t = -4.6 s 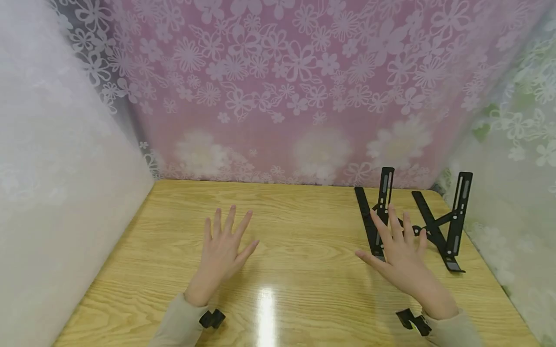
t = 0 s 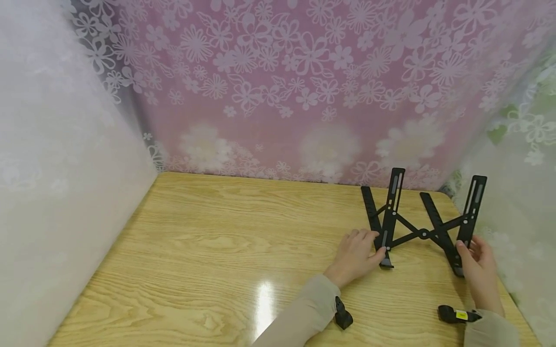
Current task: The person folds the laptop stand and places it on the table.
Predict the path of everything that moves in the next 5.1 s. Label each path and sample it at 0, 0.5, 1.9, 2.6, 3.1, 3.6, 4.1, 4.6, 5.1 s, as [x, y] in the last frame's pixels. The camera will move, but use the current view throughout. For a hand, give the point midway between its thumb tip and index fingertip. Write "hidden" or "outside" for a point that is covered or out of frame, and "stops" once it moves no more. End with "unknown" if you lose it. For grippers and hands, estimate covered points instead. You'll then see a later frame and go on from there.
black folding laptop stand: [423, 234] [423, 234] [420, 238] [413, 237] [405, 235] [397, 237] [388, 235] [380, 233] [368, 231]
left hand: [387, 240] [390, 239] [384, 247] [377, 247] [370, 246] [362, 247] [353, 246] [346, 245] [334, 243]
right hand: [470, 238] [465, 238] [457, 240] [451, 241] [443, 241] [435, 245] [426, 244] [417, 243] [404, 241]

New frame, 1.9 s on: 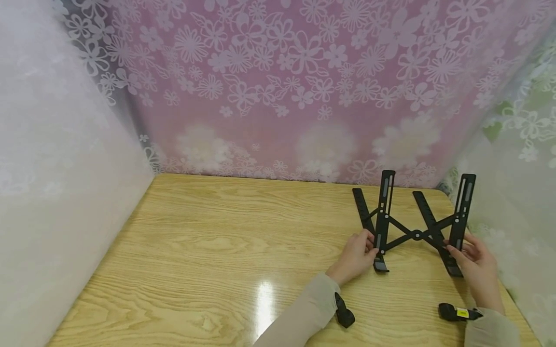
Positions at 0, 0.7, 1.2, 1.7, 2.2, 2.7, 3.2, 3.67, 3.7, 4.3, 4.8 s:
black folding laptop stand: [417, 235] [410, 235] [402, 233] [394, 235] [386, 233] [377, 232] [366, 230] [354, 229] [353, 229] [335, 228] [326, 228]
left hand: [381, 245] [375, 245] [367, 244] [359, 245] [351, 244] [343, 243] [331, 241] [319, 241] [319, 241] [301, 239] [292, 239]
right hand: [453, 237] [448, 238] [440, 239] [432, 243] [423, 241] [414, 241] [402, 239] [390, 238] [389, 238] [372, 238] [363, 237]

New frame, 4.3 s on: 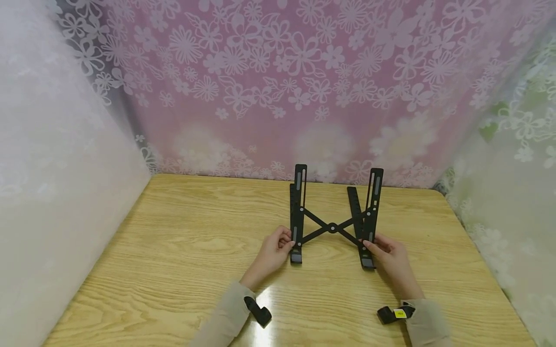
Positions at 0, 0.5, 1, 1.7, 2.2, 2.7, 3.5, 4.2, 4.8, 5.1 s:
black folding laptop stand: [333, 227] [323, 228] [316, 228] [306, 227] stops
left hand: [299, 239] [290, 239] [283, 239] [273, 239] [271, 239] [271, 239] [271, 239] [268, 234] [263, 209] [267, 199]
right hand: [369, 237] [360, 236] [352, 236] [342, 235] [340, 236] [341, 236] [341, 238] [353, 228] [360, 211] [364, 202]

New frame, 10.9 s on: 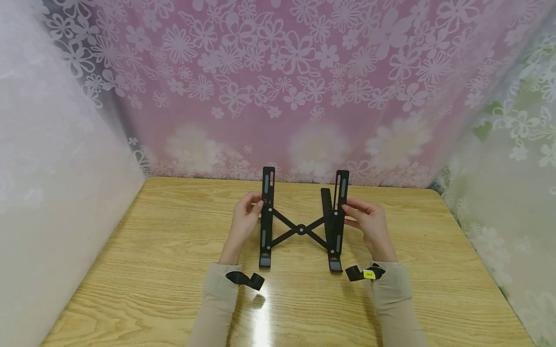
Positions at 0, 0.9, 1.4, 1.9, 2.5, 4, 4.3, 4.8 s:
left hand: [270, 199] [271, 200] [277, 200] [279, 201] [287, 204] [294, 207] stops
right hand: [349, 202] [346, 202] [340, 203] [337, 204] [332, 204] [323, 206] stops

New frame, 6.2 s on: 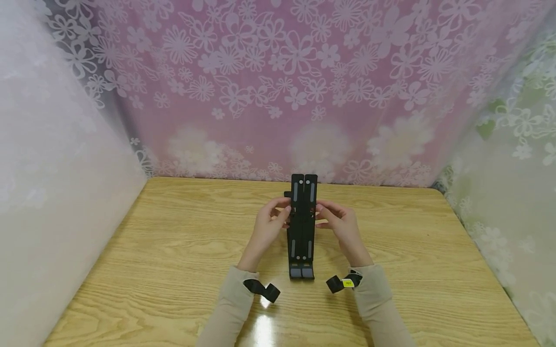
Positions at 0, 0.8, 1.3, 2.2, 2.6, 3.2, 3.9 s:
left hand: [297, 204] [290, 198] [304, 208] [316, 257] [314, 268] [315, 277] [314, 277]
right hand: [323, 203] [336, 197] [343, 194] [340, 180] [327, 174] [315, 174] [310, 175]

